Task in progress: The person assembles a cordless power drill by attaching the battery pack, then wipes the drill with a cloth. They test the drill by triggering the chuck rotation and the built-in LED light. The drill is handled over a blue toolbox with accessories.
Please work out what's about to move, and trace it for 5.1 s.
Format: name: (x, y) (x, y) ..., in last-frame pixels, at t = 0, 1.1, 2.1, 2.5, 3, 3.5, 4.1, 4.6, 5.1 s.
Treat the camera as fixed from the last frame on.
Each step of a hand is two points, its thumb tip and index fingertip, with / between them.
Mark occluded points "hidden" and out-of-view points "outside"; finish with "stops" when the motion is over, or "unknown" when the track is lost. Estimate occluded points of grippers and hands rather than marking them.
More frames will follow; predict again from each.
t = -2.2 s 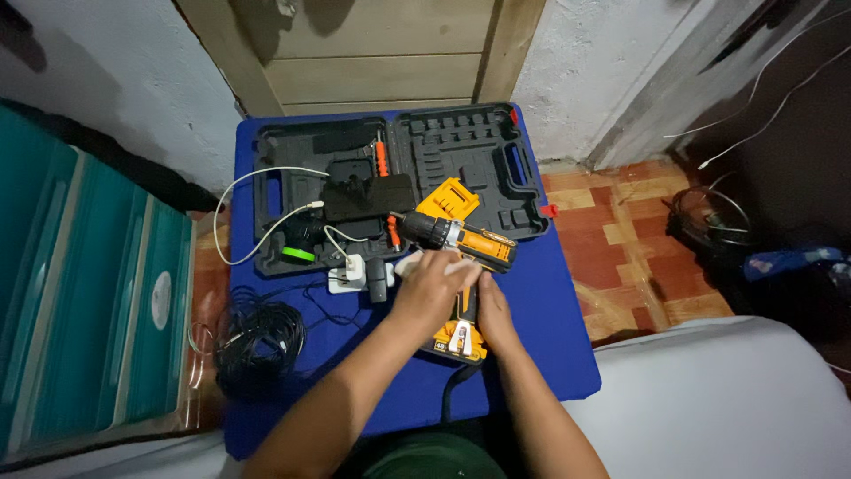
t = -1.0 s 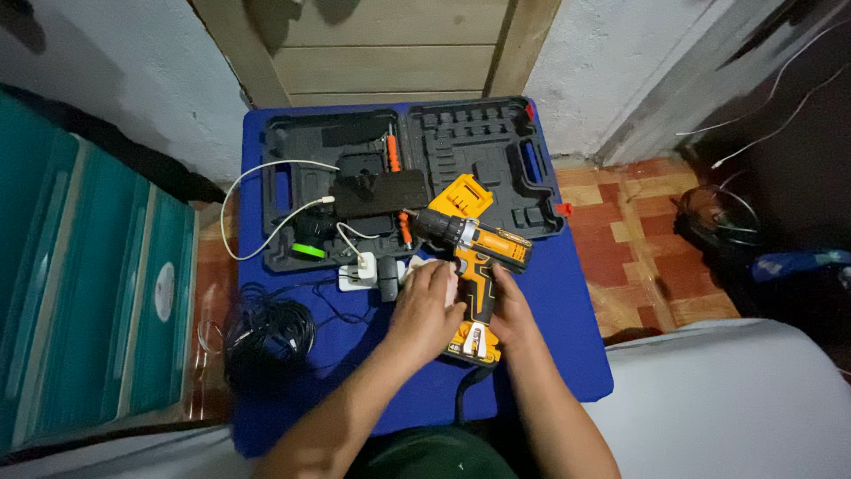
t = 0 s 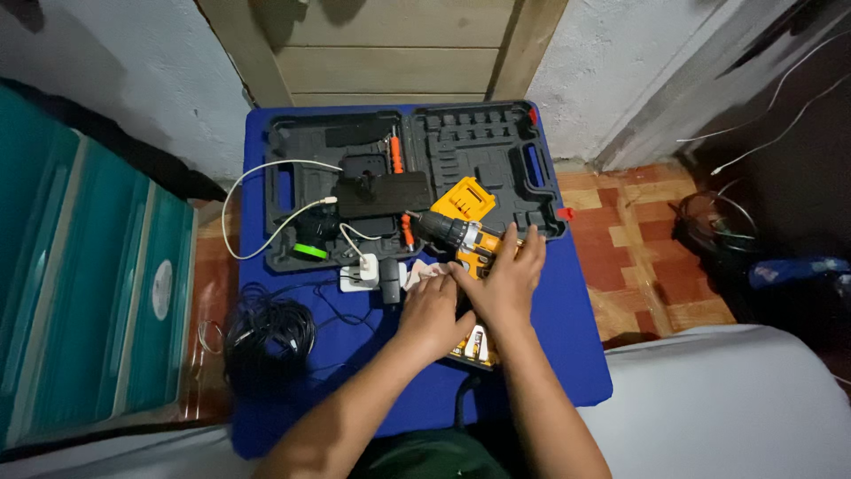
pale wiping cloth: (425, 273) (425, 273) (446, 256) (454, 247) (442, 255) (443, 256) (442, 253) (451, 260) (444, 262)
left hand: (471, 315)/(451, 273) (472, 317)/(454, 272) (445, 246)/(433, 219) (471, 264)/(473, 233) (462, 289)/(476, 269) (463, 290)/(477, 273) (469, 289)/(479, 269) (474, 298)/(482, 294) (462, 302)/(478, 298)
right hand: (454, 268)/(515, 225) (455, 266)/(515, 226) (483, 253)/(515, 230) (482, 254)/(514, 230) (498, 253)/(513, 231) (499, 255)/(514, 233) (508, 251)/(512, 231) stops

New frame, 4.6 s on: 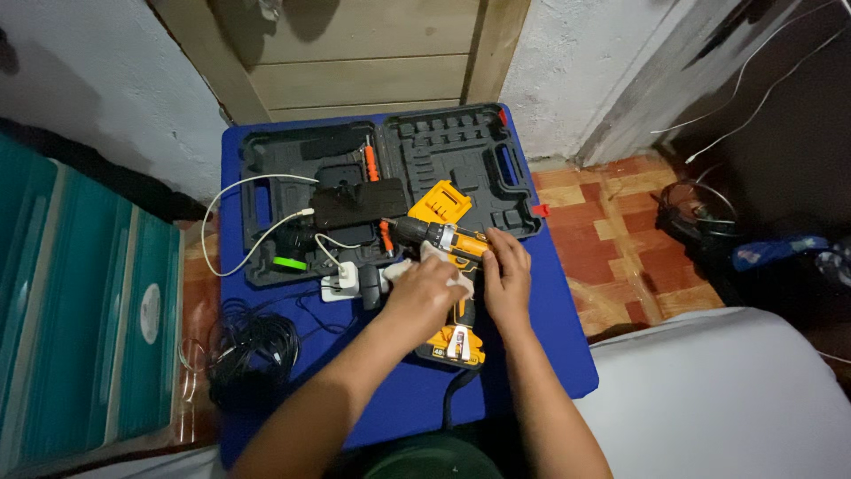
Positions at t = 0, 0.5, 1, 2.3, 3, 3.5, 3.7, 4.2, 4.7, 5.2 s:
yellow and black battery pack: (449, 351) (451, 350) (447, 350) (452, 352) (452, 353) (450, 351) (449, 349) (451, 351) (451, 357) (444, 377)
pale wiping cloth: (431, 263) (424, 266) (411, 268) (401, 276) stops
left hand: (454, 300)/(463, 295) (443, 305)/(459, 299) (439, 286)/(430, 267) (458, 301)/(440, 282) (457, 302)/(440, 283) (456, 295)/(438, 285) (450, 288)/(439, 267) (445, 292)/(444, 270) (458, 272)/(464, 266) (461, 276)/(480, 286)
right hand: (488, 252)/(490, 232) (489, 252)/(490, 231) (488, 252)/(490, 232) (485, 254)/(502, 231) (485, 254)/(504, 232) (468, 268)/(523, 250) (453, 273)/(519, 238) (445, 286)/(514, 233) (467, 280)/(526, 222) (461, 292)/(511, 227)

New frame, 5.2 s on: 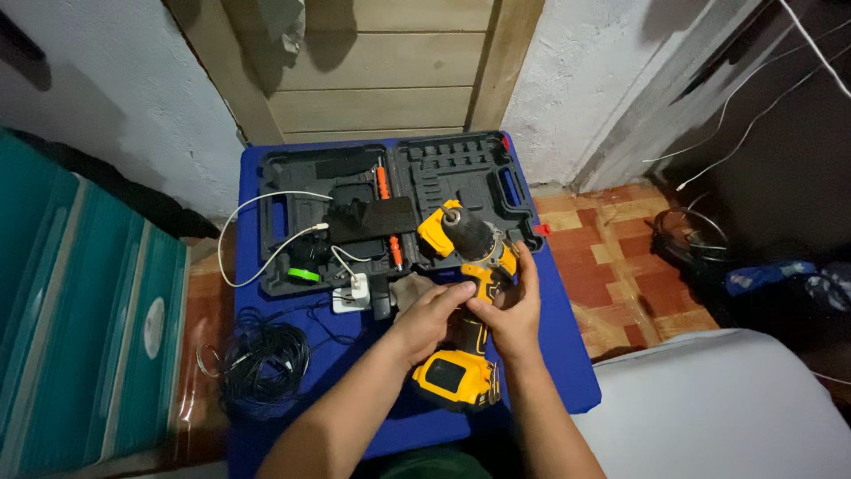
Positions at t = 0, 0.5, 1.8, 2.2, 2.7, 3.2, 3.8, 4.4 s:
yellow and black cordless drill: (481, 277) (479, 277) (465, 277) (463, 277) (459, 277) (466, 282) (473, 276) (470, 238)
yellow and black battery pack: (452, 382) (451, 384) (438, 378) (435, 376) (431, 372) (432, 370) (438, 349) (472, 292)
left hand: (468, 285)/(485, 295) (466, 289)/(481, 301) (474, 320)/(484, 305) (470, 317)/(479, 311) (464, 313)/(473, 311) (463, 320)/(465, 333) (466, 297)/(471, 311) (467, 264)/(481, 278)
right hand: (468, 300)/(514, 240) (467, 302)/(510, 242) (489, 286)/(509, 253) (484, 289)/(507, 259) (468, 357)/(475, 298) (456, 428)/(450, 338) (456, 398)/(462, 322) (473, 335)/(486, 279)

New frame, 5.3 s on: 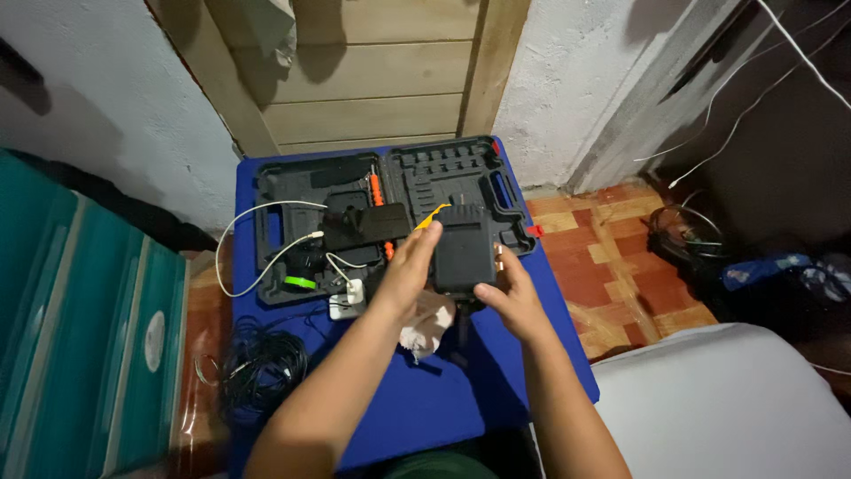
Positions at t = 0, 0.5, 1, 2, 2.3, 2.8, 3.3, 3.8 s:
yellow and black cordless drill: (479, 298) (484, 271) (486, 268) (465, 268) (462, 258) (461, 256) (458, 255) (454, 259)
yellow and black battery pack: (463, 250) (455, 253) (455, 252) (435, 221) (390, 219) (379, 241) (367, 260) (368, 268)
left hand: (433, 225)/(456, 230) (436, 231)/(450, 227) (437, 231)/(450, 225) (408, 202)/(431, 199) (360, 195)/(406, 193) (325, 216)/(410, 205) (323, 228)/(415, 207) (321, 238)/(400, 204)
right hand: (477, 288)/(480, 245) (454, 300)/(478, 232) (460, 289)/(476, 232) (447, 291)/(476, 238) (440, 292)/(474, 237) (439, 287)/(471, 236) (436, 292)/(469, 237) (431, 295)/(467, 239)

